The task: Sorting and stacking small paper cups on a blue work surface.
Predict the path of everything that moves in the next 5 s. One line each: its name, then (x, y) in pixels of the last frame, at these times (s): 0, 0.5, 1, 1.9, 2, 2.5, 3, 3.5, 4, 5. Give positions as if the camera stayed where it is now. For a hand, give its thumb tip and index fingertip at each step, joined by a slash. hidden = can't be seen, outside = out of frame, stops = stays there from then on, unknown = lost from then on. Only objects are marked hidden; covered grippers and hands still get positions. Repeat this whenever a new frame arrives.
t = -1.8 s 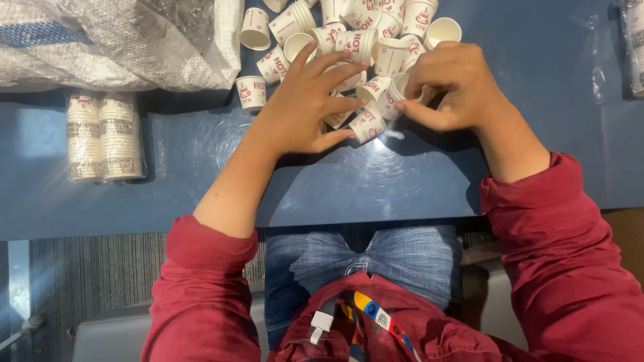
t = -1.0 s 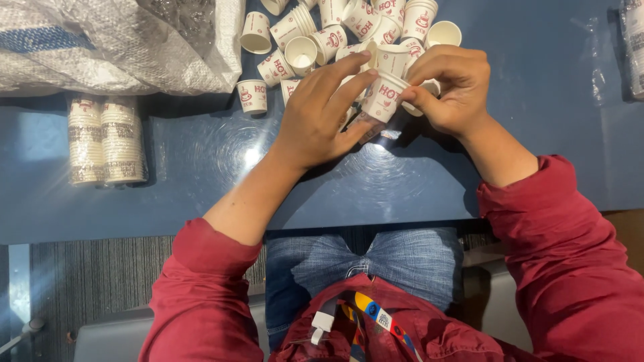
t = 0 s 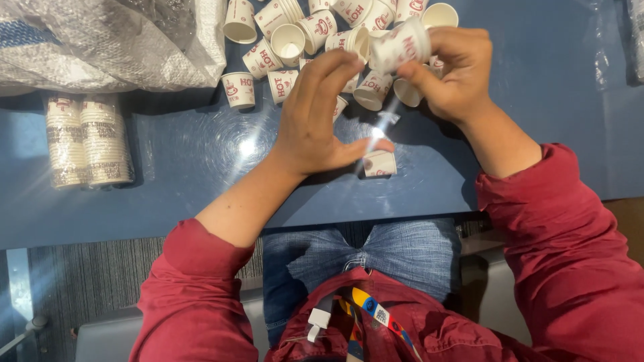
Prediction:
white paper cup with red print: (401, 46) (432, 23) (417, 32) (428, 44) (435, 40) (391, 54) (382, 87) (370, 143) (361, 154) (355, 161)
white paper cup with red print: (379, 164) (386, 134) (352, 97) (351, 106) (359, 119) (344, 104) stops
left hand: (395, 141)/(357, 63) (370, 156)/(399, 129) (349, 116)/(364, 90) (342, 126)/(349, 88) (345, 139)/(366, 102) (327, 91)/(337, 38) (370, 123)/(363, 73) (353, 146)/(350, 133) (352, 169)/(348, 146) (340, 134)/(333, 119)
right hand: (397, 73)/(404, 66) (441, 28)/(440, 28) (443, 32)/(430, 38) (459, 11)/(434, 14) (465, 8)/(438, 15) (393, 79)/(379, 20) (385, 109)/(391, 66) (391, 158)/(377, 118) (385, 167)/(367, 126) (386, 113)/(399, 98)

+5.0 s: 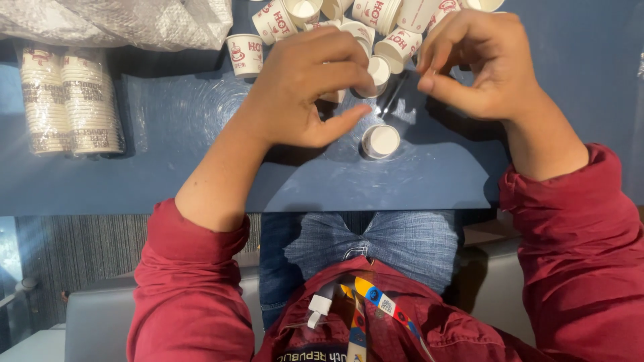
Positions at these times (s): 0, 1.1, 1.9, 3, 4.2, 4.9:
white paper cup with red print: (373, 75) (395, 82) (387, 138) hidden hidden hidden
white paper cup with red print: (358, 38) hidden hidden (393, 118) (406, 122) (393, 132)
left hand: (367, 110)/(362, 91) (384, 98)/(387, 83) (373, 145)/(380, 132) (384, 163)/(398, 85) (395, 162)/(422, 72) (380, 143)/(384, 126)
right hand: (419, 89)/(437, 72) (405, 93)/(410, 84) (405, 151)/(401, 122) (413, 129)/(410, 106) (422, 135)/(411, 115) (414, 140)/(407, 126)

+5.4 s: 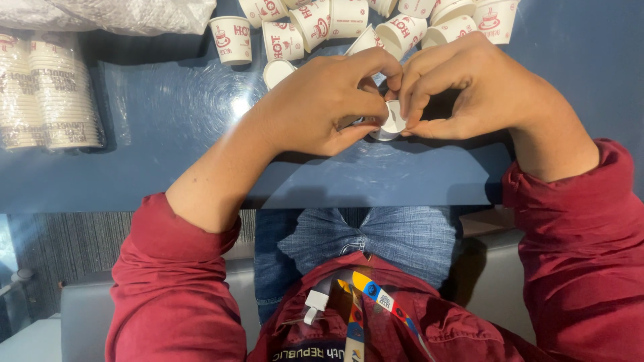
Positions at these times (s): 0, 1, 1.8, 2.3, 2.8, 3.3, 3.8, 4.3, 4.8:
white paper cup with red print: (366, 44) (369, 52) (408, 54) (406, 83) (391, 114) (390, 118) (388, 118) (388, 120) (389, 126)
white paper cup with red print: hidden hidden hidden hidden hidden (369, 47) (369, 47) (369, 47) (374, 60)
left hand: (377, 133)/(372, 122) (342, 112)/(346, 86) (383, 84)/(376, 58) (386, 93)/(386, 64) (379, 127)/(377, 113) (379, 133)/(383, 121) (376, 132)/(381, 120) (380, 142)/(371, 128) (363, 70)/(370, 46)
right hand: (412, 132)/(415, 124) (395, 99)/(404, 84) (407, 86)/(420, 32) (428, 92)/(425, 40) (414, 129)/(413, 99) (413, 135)/(409, 112) (411, 137)/(406, 117) (408, 135)/(406, 119) (405, 73)/(419, 65)

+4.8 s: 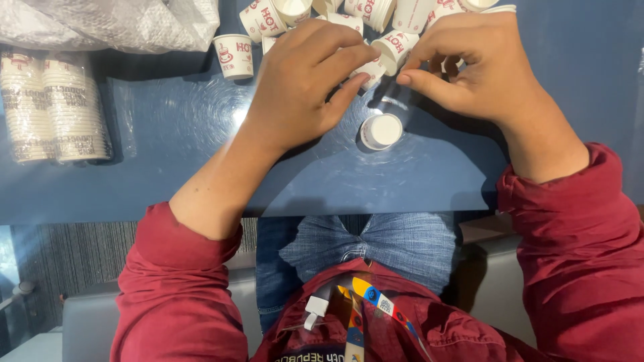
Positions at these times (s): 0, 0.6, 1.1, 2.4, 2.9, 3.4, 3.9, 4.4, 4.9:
white paper cup with red print: (370, 70) (386, 61) (402, 60) (364, 65) (362, 47) (362, 48) (392, 74) (404, 87) (407, 135)
white paper cup with red print: (501, 12) (501, 12) (501, 12) (600, 111) hidden hidden hidden hidden hidden
left hand: (360, 80)/(367, 58) (356, 87)/(368, 80) (392, 97)/(375, 74) (378, 85)/(362, 44) (377, 68)/(353, 21) (384, 72)/(356, 24) (401, 114)/(392, 32) (389, 95)/(402, 56) (389, 140)/(404, 118)
right hand: (400, 83)/(414, 76) (396, 84)/(409, 59) (401, 81)/(421, 33) (578, 109)/(612, 82) unknown

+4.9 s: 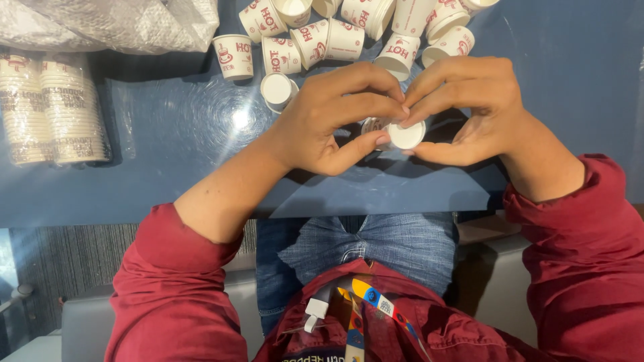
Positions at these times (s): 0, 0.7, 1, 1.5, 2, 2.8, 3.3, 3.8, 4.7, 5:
white paper cup with red print: (401, 132) (393, 131) (392, 133) (387, 138) (384, 137) (384, 137) (384, 137) (384, 137) (384, 137) hidden
white paper cup with red print: (397, 55) (397, 55) (397, 55) (397, 55) (402, 55) (401, 58) (394, 73) (397, 81) (411, 95) (402, 131)
left hand: (383, 137)/(398, 115) (379, 132)/(384, 120) (380, 134)/(381, 121) (380, 137)/(373, 127) (382, 95)/(395, 59) (390, 90)/(386, 31) (392, 99)/(385, 53) (397, 105)/(388, 49) (396, 110)/(404, 70) (390, 138)/(397, 126)
right hand: (407, 141)/(411, 116) (403, 145)/(404, 115) (404, 146)/(403, 117) (405, 157)/(401, 122) (411, 79)/(419, 57) (430, 62)/(444, 57) (416, 102)/(430, 75) (413, 87)/(420, 58) (416, 120)/(422, 62) (406, 145)/(413, 108)

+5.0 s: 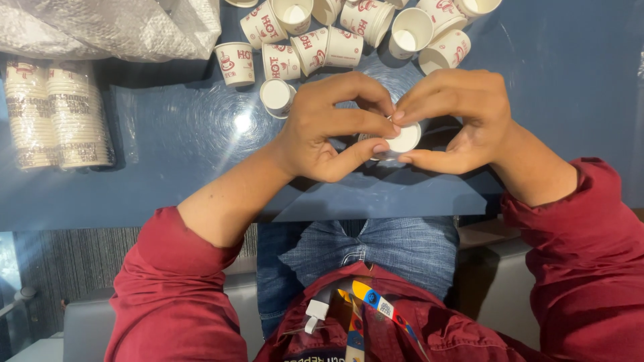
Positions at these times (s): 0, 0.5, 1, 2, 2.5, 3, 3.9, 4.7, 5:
white paper cup with red print: (397, 136) (388, 137) (385, 136) (377, 141) stops
white paper cup with red print: (343, 48) (343, 48) (343, 48) (343, 48) (343, 48) (348, 52) (380, 88) (394, 97) (380, 120)
left hand: (385, 144)/(392, 131) (379, 145)/(377, 129) (379, 146)/(374, 128) (378, 147)/(369, 130) (363, 77)/(346, 23) (341, 80)/(350, 11) (369, 105)/(389, 51) (396, 135)/(380, 83) (374, 112)/(369, 99)
right hand: (402, 150)/(407, 113) (397, 153)/(399, 115) (399, 152)/(396, 117) (404, 171)/(392, 111) (421, 76)/(410, 35) (417, 73)/(413, 30) (388, 113)/(394, 54) (422, 103)/(425, 55) (408, 127)/(404, 80)

